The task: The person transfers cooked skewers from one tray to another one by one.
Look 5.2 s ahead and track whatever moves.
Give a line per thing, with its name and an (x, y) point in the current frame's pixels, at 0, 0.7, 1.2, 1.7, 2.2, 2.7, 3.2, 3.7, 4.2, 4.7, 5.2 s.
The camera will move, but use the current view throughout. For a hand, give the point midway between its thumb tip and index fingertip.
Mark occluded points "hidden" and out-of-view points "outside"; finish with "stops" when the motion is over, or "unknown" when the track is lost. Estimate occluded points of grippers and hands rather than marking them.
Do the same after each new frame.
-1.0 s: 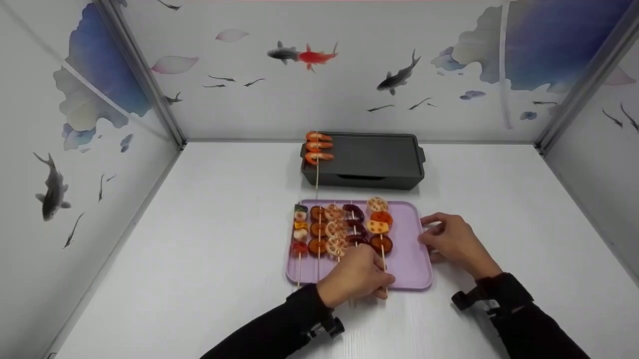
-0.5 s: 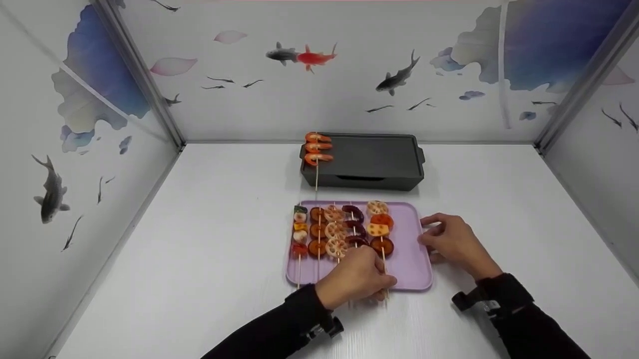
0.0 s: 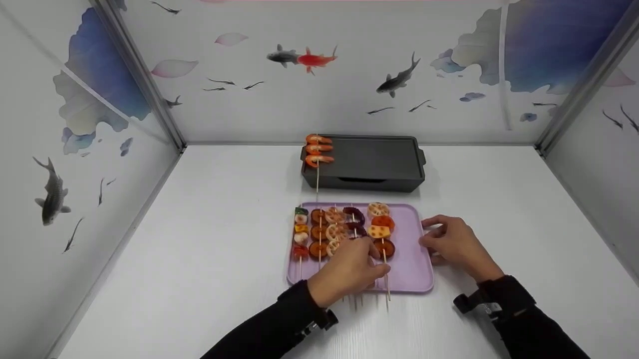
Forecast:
orange shrimp skewer: (318, 155) (318, 155) (318, 155) (318, 155) (318, 155) (318, 153) (320, 153) (322, 155) (323, 155) (325, 156) (336, 156)
left hand: (388, 266) (373, 235) (357, 205) (335, 185) (323, 178) (322, 180) (325, 183) (326, 187) (326, 187) (330, 188) (339, 192)

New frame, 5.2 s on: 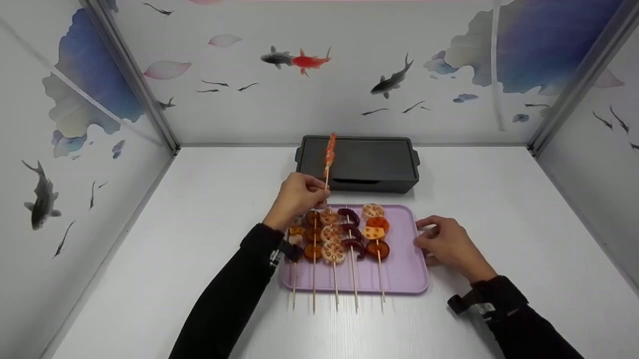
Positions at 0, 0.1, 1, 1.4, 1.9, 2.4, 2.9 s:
orange shrimp skewer: (329, 158) (333, 158) (360, 180) (375, 198) (387, 212) (391, 227) (396, 235)
left hand: (333, 194) (335, 195) (358, 222) (370, 239) (384, 256) (393, 270) (402, 277)

